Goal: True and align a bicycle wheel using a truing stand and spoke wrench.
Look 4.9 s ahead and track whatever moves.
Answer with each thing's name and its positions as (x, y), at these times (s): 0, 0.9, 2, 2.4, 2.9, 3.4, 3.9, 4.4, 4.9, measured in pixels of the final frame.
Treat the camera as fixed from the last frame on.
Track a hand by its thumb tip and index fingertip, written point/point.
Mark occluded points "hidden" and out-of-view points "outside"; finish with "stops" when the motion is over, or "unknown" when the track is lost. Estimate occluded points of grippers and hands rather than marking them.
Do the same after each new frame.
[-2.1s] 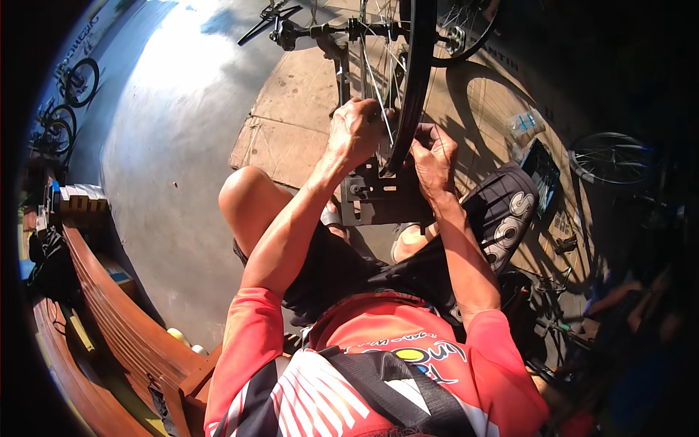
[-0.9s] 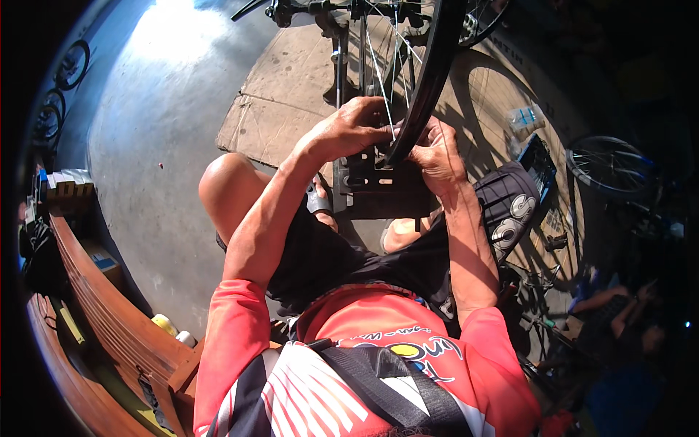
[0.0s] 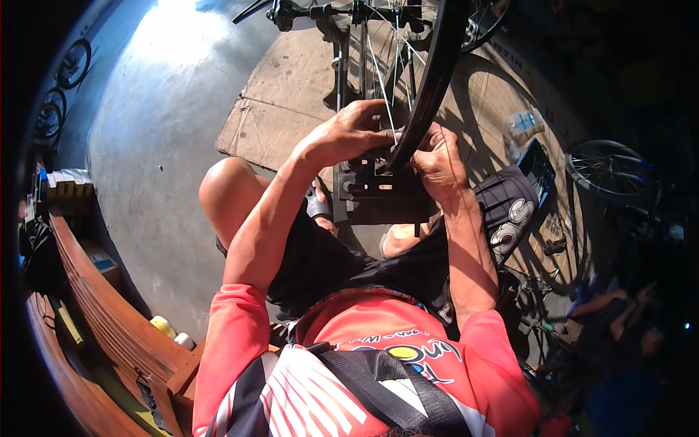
black-rimmed spoked bicycle wheel: (415, 57) (419, 53) (391, 7) (399, 38) (399, 55) (397, 58) stops
small round metal spoke wrench: (398, 137) hidden (399, 131) (406, 128) stops
left hand: (399, 138)/(400, 119) (392, 105)/(386, 96) (362, 93)/(374, 73) (349, 92)/(362, 80) (356, 100)/(367, 89) (357, 105)/(363, 90) (357, 109)/(363, 94) (361, 110)/(365, 97) (364, 110)/(365, 97)
right hand: (393, 144)/(401, 135) (408, 141)/(410, 128) (404, 130)/(409, 127) (410, 131)/(416, 128) stops

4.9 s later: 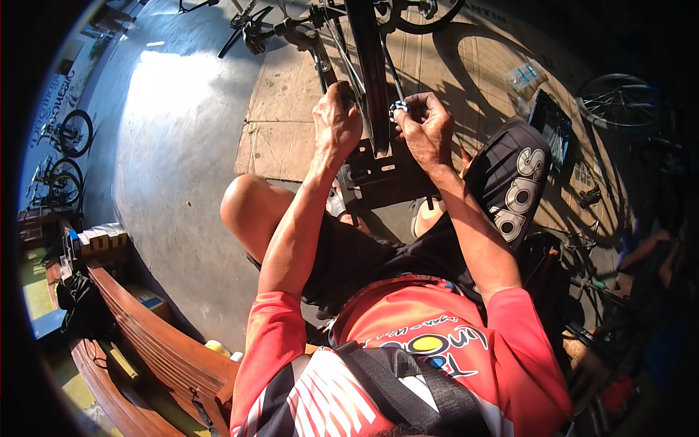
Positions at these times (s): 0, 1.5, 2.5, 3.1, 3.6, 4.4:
black-rimmed spoked bicycle wheel: (366, 50) (365, 52) (380, 43) (355, 2) (369, 39) (357, 11)
left hand: (352, 102)/(350, 90) (357, 100)/(356, 95) (367, 75)/(371, 94) (380, 113)/(375, 103) (391, 120)/(380, 113) (368, 102)/(364, 106)
right hand: (399, 106)/(406, 105) (398, 107)/(407, 106) (399, 127)/(391, 113) (383, 120)/(384, 109) (383, 127)/(386, 113) (377, 123)/(369, 118)

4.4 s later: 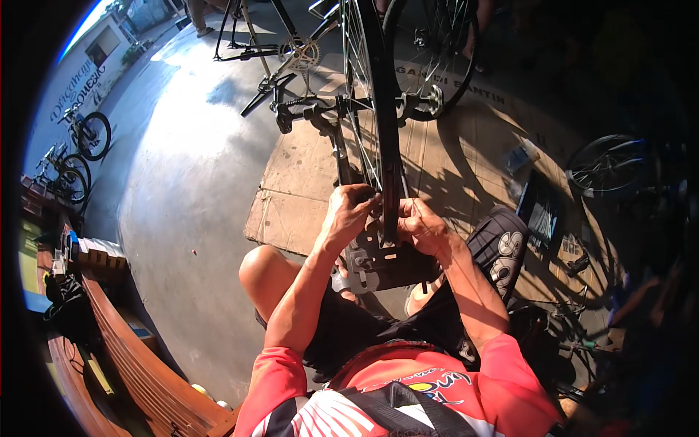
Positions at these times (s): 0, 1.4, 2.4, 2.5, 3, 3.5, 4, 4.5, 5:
black-rimmed spoked bicycle wheel: (377, 109) (385, 144) (380, 135) (379, 138) (380, 140) (381, 141) stops
left hand: (378, 195)/(373, 197) (376, 187)/(371, 193) (358, 180)/(368, 154) (352, 191)/(361, 174) (351, 180)/(352, 171) (358, 182)/(357, 175) (363, 187)/(363, 176) stops
right hand: (385, 217)/(378, 211) (389, 208)/(378, 207) (401, 190)/(402, 184) stops

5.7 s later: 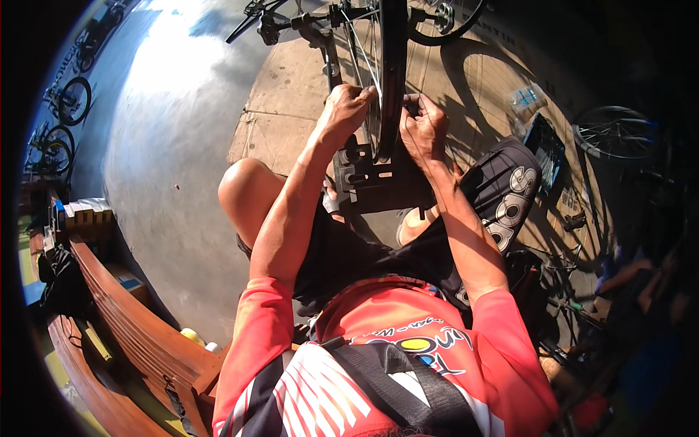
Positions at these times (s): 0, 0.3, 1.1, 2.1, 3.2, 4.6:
black-rimmed spoked bicycle wheel: (382, 55) (391, 44) (393, 49) (386, 49) (388, 56) (386, 57)
left hand: (373, 87)/(364, 102) (379, 90)/(365, 102) (378, 89)/(371, 107) (377, 95)/(368, 110) (375, 86)/(370, 106) (355, 96)/(356, 90)
right hand: (403, 103)/(403, 99) (395, 116)/(399, 109) (376, 125)/(385, 115) (381, 123)/(374, 124) (390, 112)/(372, 112) (401, 106)/(404, 102)

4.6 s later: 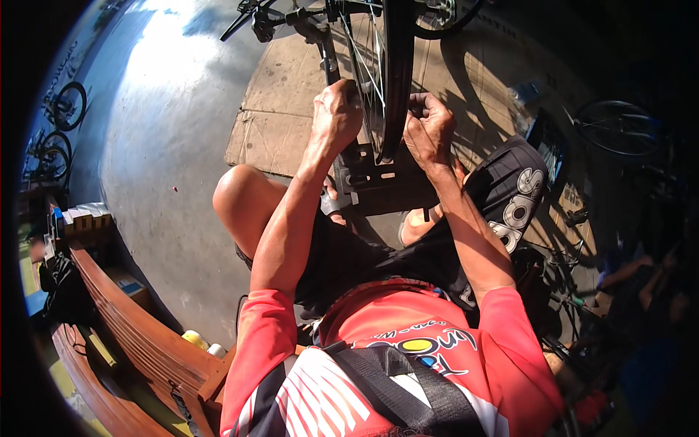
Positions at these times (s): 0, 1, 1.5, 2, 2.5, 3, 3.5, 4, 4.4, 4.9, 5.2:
black-rimmed spoked bicycle wheel: (387, 52) (388, 56) (393, 46) (385, 24) (375, 7) (374, 12) (371, 3) (376, 5) (374, 12) (377, 41) (376, 42)
left hand: (354, 94)/(356, 88) (365, 94)/(351, 85) (378, 100)/(367, 106) (375, 94)/(375, 98) (371, 88)/(372, 91) (376, 92)/(376, 99) (370, 81)/(373, 89) (375, 85)/(366, 96) (370, 78)/(368, 78) (348, 94)/(360, 92) (339, 84)/(341, 86)
right hand: (403, 104)/(406, 99) (405, 105)/(407, 99) (392, 120)/(398, 114) (381, 128)/(391, 120) (387, 135)/(381, 130) (363, 129)/(387, 128) (400, 120)/(377, 115) (385, 126)/(377, 124) (382, 114)/(377, 106) (403, 105)/(401, 102) (400, 105)/(400, 100)

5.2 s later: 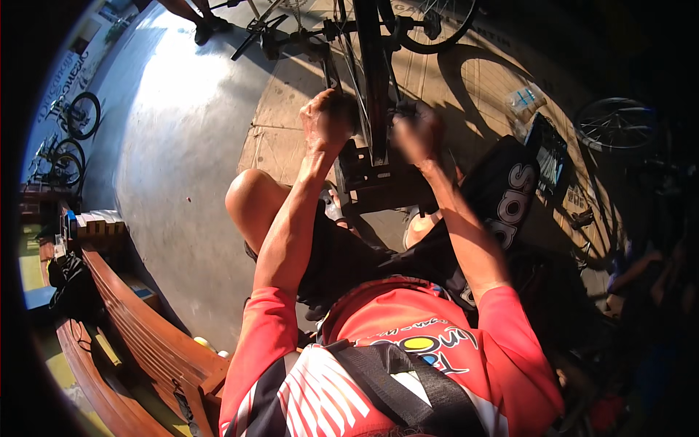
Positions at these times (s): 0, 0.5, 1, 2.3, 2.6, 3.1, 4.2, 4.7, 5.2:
left hand: (338, 97)/(340, 99) (347, 102)/(350, 102) (352, 108)/(351, 98) (354, 110)/(353, 100) stops

